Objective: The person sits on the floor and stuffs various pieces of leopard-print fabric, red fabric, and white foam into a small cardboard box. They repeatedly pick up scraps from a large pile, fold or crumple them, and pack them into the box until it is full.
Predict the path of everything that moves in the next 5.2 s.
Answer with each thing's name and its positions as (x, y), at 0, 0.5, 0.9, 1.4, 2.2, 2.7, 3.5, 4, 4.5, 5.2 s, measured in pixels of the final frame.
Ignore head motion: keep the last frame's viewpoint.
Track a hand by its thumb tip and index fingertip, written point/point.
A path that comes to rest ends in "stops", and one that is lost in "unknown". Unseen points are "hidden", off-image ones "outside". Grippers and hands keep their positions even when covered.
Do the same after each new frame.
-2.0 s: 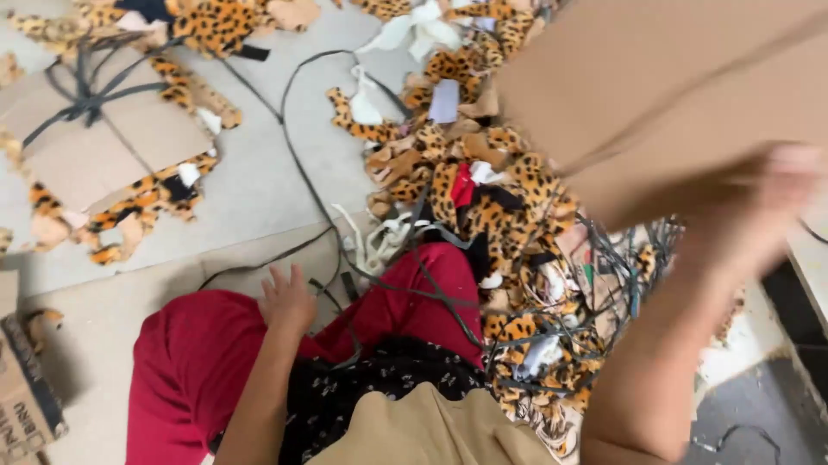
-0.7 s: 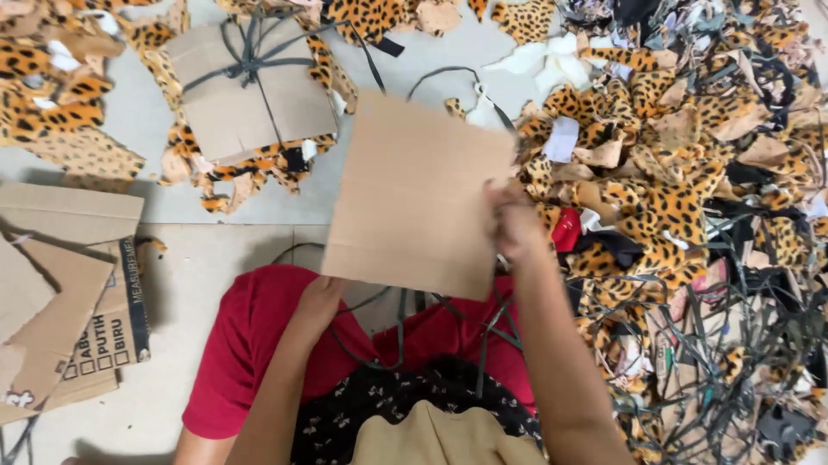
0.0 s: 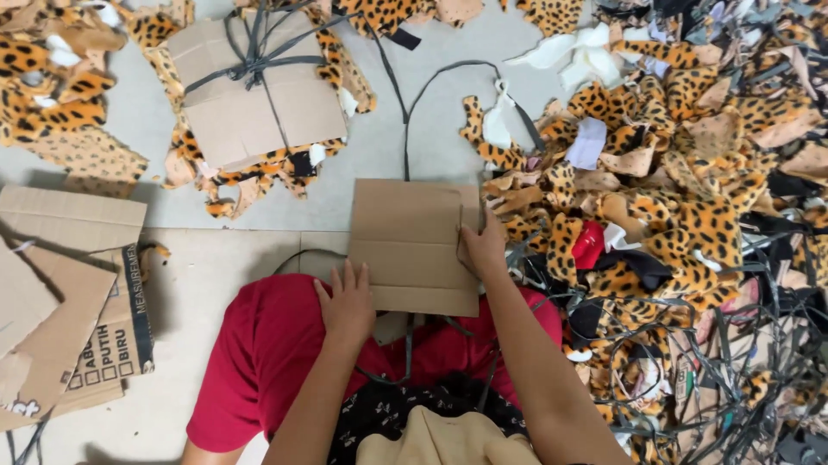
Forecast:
square cardboard sheet: (414, 245) (406, 248) (407, 252) (405, 244) (415, 231) (395, 241) (395, 233) (403, 241) (397, 246) (406, 249)
dark tying strap: (406, 161) (406, 161) (406, 161) (406, 161) (406, 161) (406, 161) (401, 357) (431, 170) (406, 145) (426, 182)
dark tying strap: (330, 253) (330, 253) (330, 253) (330, 253) (317, 224) (315, 252) stops
left hand: (362, 293)/(361, 262) (358, 307)/(360, 270) (363, 314)/(359, 278) (361, 302)/(355, 272) (357, 288)/(342, 265) (372, 289)/(358, 261) (374, 287)/(357, 254) (381, 292)/(366, 260) (374, 301)/(365, 267) (375, 309)/(366, 272)
right hand: (460, 222)/(481, 211) (436, 294)/(444, 270) (555, 317)/(551, 314) (390, 283)/(381, 262) (353, 243)/(352, 214) (415, 308)/(428, 294) (443, 441)/(435, 425) (460, 243)/(455, 236) (409, 173)/(418, 179) (419, 327)/(426, 302)

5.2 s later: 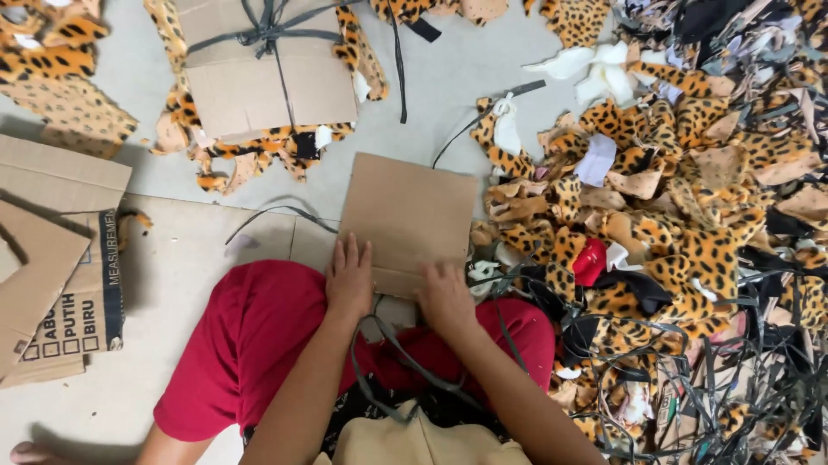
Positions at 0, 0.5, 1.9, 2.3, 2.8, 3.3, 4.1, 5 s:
square cardboard sheet: (408, 226) (406, 224) (390, 201) (392, 205) (448, 159) (339, 182) (302, 173) (170, 216)
dark tying strap: (323, 226) (323, 226) (323, 226) (323, 226) (323, 226) (440, 249) (368, 310) (448, 321)
left hand: (371, 282)/(366, 245) (373, 282)/(368, 242) (369, 255)/(361, 228) (347, 242)/(332, 224) (353, 241)/(342, 234) (288, 275)/(286, 260) (267, 293)/(271, 283) (197, 341)/(205, 346)
right hand: (413, 303)/(422, 280) (437, 306)/(432, 281) (473, 273)/(472, 270) (424, 269)/(430, 271) (505, 201)/(500, 202) (439, 261)/(437, 267) (369, 321)/(380, 317) outside

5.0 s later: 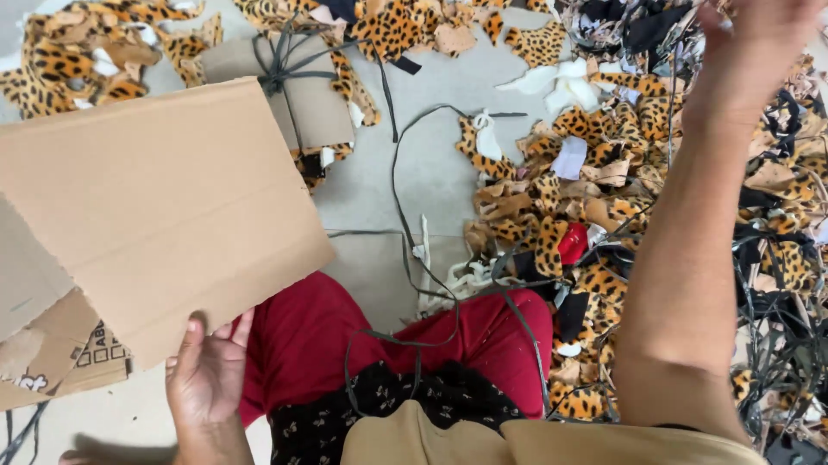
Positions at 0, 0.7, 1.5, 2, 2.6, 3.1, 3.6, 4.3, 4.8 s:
square cardboard sheet: (162, 213) (151, 227) (264, 196) (307, 182) (391, 219) (398, 229) (404, 229) (410, 222) (410, 222)
dark tying strap: (404, 226) (389, 210) (383, 148) stops
dark tying strap: (420, 287) (362, 232) (415, 261) (405, 213) (328, 206) stops
left hand: (193, 325)/(199, 328) (178, 332)/(183, 345) (245, 280)/(250, 276) (285, 254)/(286, 243) (352, 263)/(351, 257) (371, 279)/(371, 301) (383, 285)/(375, 277) (389, 276)/(383, 272) (386, 271)/(377, 262)
right hand: outside (390, 235)/(397, 225) (422, 242)/(422, 237) (404, 215)/(408, 223) (453, 191)/(452, 204) (453, 222)/(460, 222) (512, 193)/(512, 189) (721, 344)/(724, 344) (572, 298)/(572, 275)

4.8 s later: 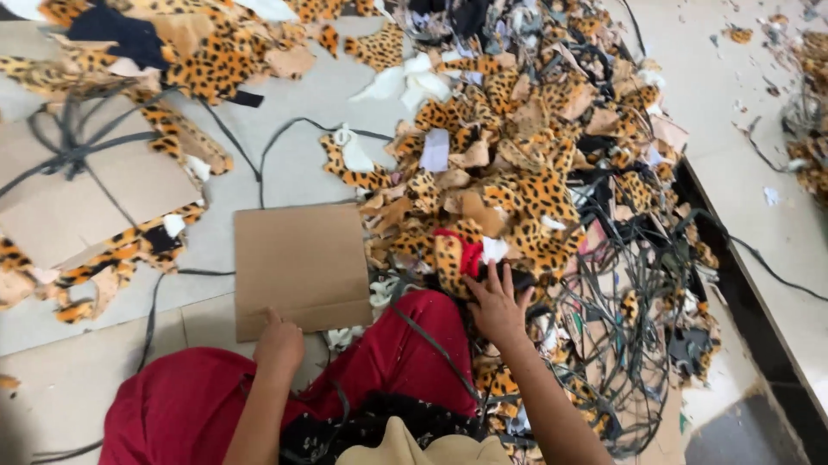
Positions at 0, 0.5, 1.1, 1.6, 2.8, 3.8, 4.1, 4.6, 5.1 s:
square cardboard sheet: (301, 270) (301, 270) (301, 270) (301, 270) (301, 270) (277, 297) (281, 297) (272, 283) (268, 297)
large leopard-print fabric piece: (533, 207) (533, 207) (523, 212) (384, 362) (272, 245) (243, 260) stops
left hand: (293, 336)/(281, 329) (486, 230)/(478, 204) (512, 233)/(506, 189) (345, 357)/(343, 329) (217, 267)/(203, 255) (252, 346)/(231, 316) (253, 349)/(234, 317) (264, 342)/(237, 311) (273, 344)/(252, 308)
right hand: (473, 305)/(467, 282) (551, 215)/(553, 200) (564, 197)/(558, 191) (384, 322)/(367, 322) (322, 242)/(334, 224) (361, 318)/(349, 302) (489, 363)/(479, 357) (326, 288)/(310, 278) (276, 322)/(262, 293)

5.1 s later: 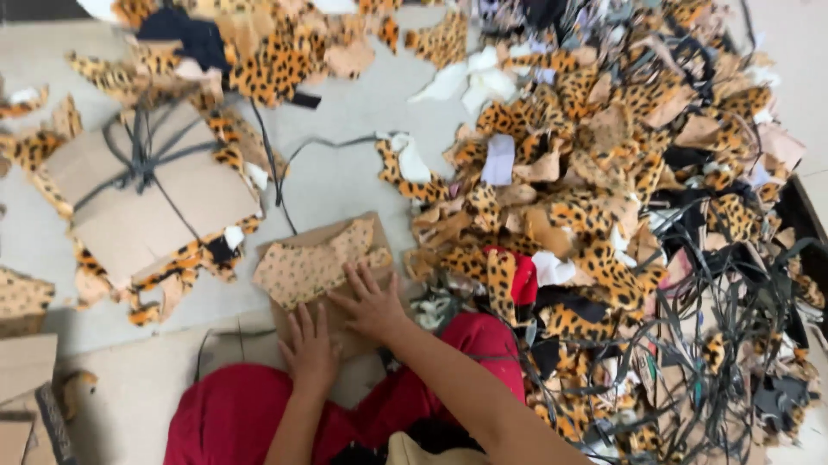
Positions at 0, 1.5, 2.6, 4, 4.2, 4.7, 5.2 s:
small leopard-print fabric scrap: (501, 282) (354, 346) (362, 308) (350, 320) stops
tan-backed leopard-print fabric scrap: hidden (456, 250) (456, 250) (474, 344) (406, 342) (324, 301) (333, 295)
left hand: (338, 339)/(321, 302) (353, 355)/(353, 332) (414, 321)/(401, 290) (479, 353)/(475, 323) (397, 364)/(391, 332) (307, 345)/(276, 314) (327, 359)/(307, 322)
right hand: (343, 320)/(332, 290) (374, 343)/(372, 313) (418, 309)/(406, 286) (490, 337)/(482, 300) (425, 345)/(415, 325) (338, 310)/(336, 276) (315, 329)/(306, 299)

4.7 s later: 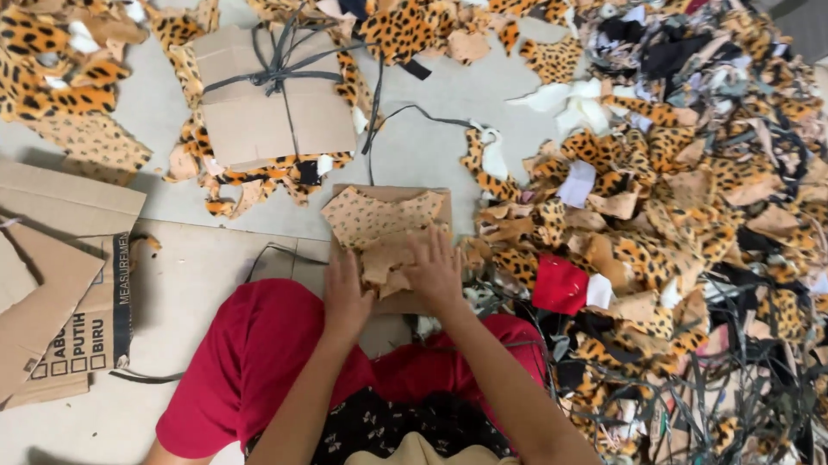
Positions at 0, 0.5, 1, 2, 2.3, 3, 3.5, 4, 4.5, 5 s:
tan-backed leopard-print fabric scrap: (395, 254) (402, 252) (428, 244) stops
red fabric piece: (559, 284) (559, 284) (582, 275) (607, 317) (455, 301) (338, 235) (397, 249) (392, 259) stops
narrow leopard-print fabric strip: hidden hidden hidden hidden hidden (555, 228) (555, 228) (529, 224) (482, 235) (409, 266)
left hand: (372, 289)/(350, 252) (376, 310)/(367, 270) (476, 295)/(476, 254) (554, 306)/(539, 267) (431, 316)/(423, 296) (359, 298)/(348, 263) (426, 298)/(428, 263) (488, 295)/(483, 261) (500, 317)/(486, 287) (458, 307)/(453, 293)
right hand: (404, 267)/(412, 235) (376, 278)/(377, 247) (516, 258)/(529, 250) (610, 267)/(607, 262) (456, 264)/(456, 260) (351, 269)/(344, 243) (449, 266)/(449, 245) (565, 253)/(565, 256) (525, 263)/(507, 253) (478, 312)/(457, 285)

